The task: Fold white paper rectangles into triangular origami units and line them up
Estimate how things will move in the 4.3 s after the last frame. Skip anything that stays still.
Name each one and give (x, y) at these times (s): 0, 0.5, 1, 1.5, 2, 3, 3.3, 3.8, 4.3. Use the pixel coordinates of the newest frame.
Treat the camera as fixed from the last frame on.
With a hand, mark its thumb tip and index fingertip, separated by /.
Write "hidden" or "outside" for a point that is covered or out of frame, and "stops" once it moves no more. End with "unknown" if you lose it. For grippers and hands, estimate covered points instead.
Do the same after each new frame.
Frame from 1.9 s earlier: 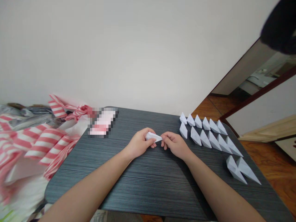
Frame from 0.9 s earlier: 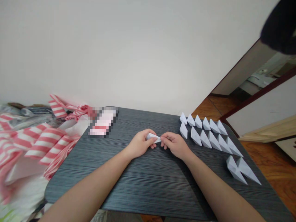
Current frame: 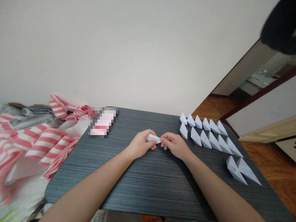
white folded paper: (154, 139) (154, 139) (156, 143) (155, 141) (155, 139) (157, 141) (157, 142) (158, 139) (160, 140)
left hand: (157, 141)/(157, 138) (157, 140)/(158, 138) (157, 139)/(159, 142) (154, 136)/(155, 138) (152, 133)/(151, 137) (155, 137)/(157, 139) (155, 137)/(158, 138) (161, 143)/(163, 135) (160, 140)/(162, 142)
right hand: (162, 139)/(161, 142) (162, 139)/(163, 145) (161, 141)/(161, 147) (162, 139)/(162, 145) (166, 135)/(164, 143) (165, 137)/(166, 144) (164, 139)/(161, 136) (164, 138)/(161, 136) (164, 138)/(165, 140)

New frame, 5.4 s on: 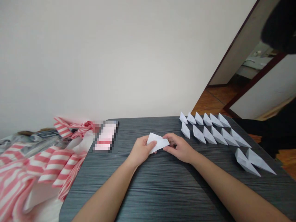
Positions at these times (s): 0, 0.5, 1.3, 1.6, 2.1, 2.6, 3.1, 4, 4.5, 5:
white folded paper: (157, 142) (158, 145) (161, 144) (160, 143) (160, 145) (161, 145) (160, 141) (160, 138) (162, 148) (162, 148)
left hand: (158, 142)/(160, 143) (160, 145)/(160, 149) (158, 143)/(160, 144) (158, 142)/(159, 144) (160, 145)/(160, 145) (159, 144)/(159, 146) (155, 139)/(155, 141) (151, 136)/(152, 138) (159, 143)/(159, 138) (158, 143)/(157, 144)
right hand: (164, 148)/(162, 139) (165, 143)/(165, 146) (167, 139)/(167, 141) (164, 144)/(162, 140) (162, 147)/(161, 143) (163, 145)/(165, 149) (166, 139)/(166, 144) (167, 137)/(168, 144) (167, 143)/(164, 143) (165, 143)/(161, 135)

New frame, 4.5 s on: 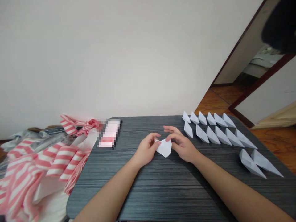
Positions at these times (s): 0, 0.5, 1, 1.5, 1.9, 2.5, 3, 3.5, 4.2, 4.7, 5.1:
white folded paper: (165, 147) (165, 147) (161, 141) (160, 139) (162, 134) (162, 135) (161, 139) (161, 139) (162, 137) (162, 134) (162, 134)
left hand: (161, 142)/(162, 136) (161, 141)/(160, 143) (160, 140)/(160, 142) (158, 139)/(160, 142) (161, 143)/(162, 142) (158, 138)/(159, 139) (163, 143)/(160, 136) (163, 144)/(162, 140) (159, 139)/(160, 143) (157, 136)/(157, 140) (159, 139)/(160, 139)
right hand: (169, 142)/(167, 141) (168, 142)/(164, 134) (168, 144)/(164, 135) (168, 144)/(164, 145) (170, 138)/(169, 143) (170, 137)/(166, 137) (169, 140)/(165, 137) (166, 142)/(168, 147) (168, 139)/(169, 146) (171, 135)/(170, 143) (173, 133)/(171, 141)

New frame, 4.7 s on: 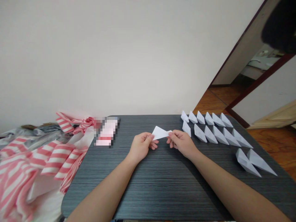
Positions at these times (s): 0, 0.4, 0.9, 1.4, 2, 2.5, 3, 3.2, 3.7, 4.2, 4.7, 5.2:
white folded paper: (160, 133) (161, 133) (159, 137) (159, 138) (159, 138) (158, 141) (158, 139) (158, 139) (157, 142) (157, 143) (156, 144) (153, 153)
left hand: (155, 135)/(156, 139) (157, 138)/(158, 137) (157, 138)/(158, 134) (157, 139)/(158, 137) (158, 139)/(158, 137) (161, 144)/(163, 142) (159, 141)/(159, 148) (160, 141)/(160, 148) (160, 143)/(161, 140) (161, 143)/(162, 142) (159, 141)/(160, 143) (160, 144)/(161, 147)
right hand: (169, 133)/(169, 142) (171, 132)/(170, 140) (168, 138)/(166, 131) (167, 138)/(167, 135) (167, 140)/(168, 141) (167, 140)/(166, 143) (167, 139)/(162, 139) (166, 140)/(162, 140) (166, 141)/(165, 145) (165, 142)/(166, 147) (167, 142)/(162, 144) (167, 143)/(162, 149)

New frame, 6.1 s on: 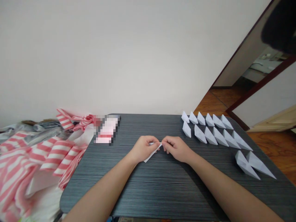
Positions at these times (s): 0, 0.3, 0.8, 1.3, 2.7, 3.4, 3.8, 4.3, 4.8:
white folded paper: (153, 152) (154, 149) (167, 143) (161, 138) (157, 136) (158, 141) (157, 141) (154, 140) (155, 144)
left hand: (161, 143)/(161, 149) (156, 136)/(160, 140) (161, 143)/(162, 145) (159, 142)/(160, 136) (158, 138)/(158, 144) (162, 144)/(162, 136) (160, 142)/(161, 142) (159, 140)/(161, 142) (159, 140)/(160, 144)
right hand: (163, 143)/(163, 149) (165, 141)/(167, 147) (164, 143)/(165, 147) (168, 137)/(165, 132) (168, 140)/(162, 136) (165, 140)/(164, 144) (165, 140)/(164, 144) (165, 142)/(160, 142) (165, 144)/(160, 147)

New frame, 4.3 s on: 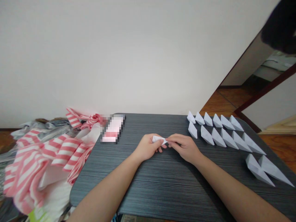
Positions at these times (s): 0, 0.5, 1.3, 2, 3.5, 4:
white folded paper: (159, 140) (160, 144) (160, 147) (161, 146) (166, 142) (167, 142)
left hand: (164, 140)/(166, 142) (164, 140)/(165, 144) (166, 143)/(167, 147) (163, 138)/(164, 139) (170, 146)/(168, 136) (165, 142)/(165, 132)
right hand: (171, 143)/(165, 142) (170, 144)/(165, 147) (169, 143)/(168, 147) (171, 142)/(173, 147) (169, 143)/(167, 142) (174, 139)/(167, 136)

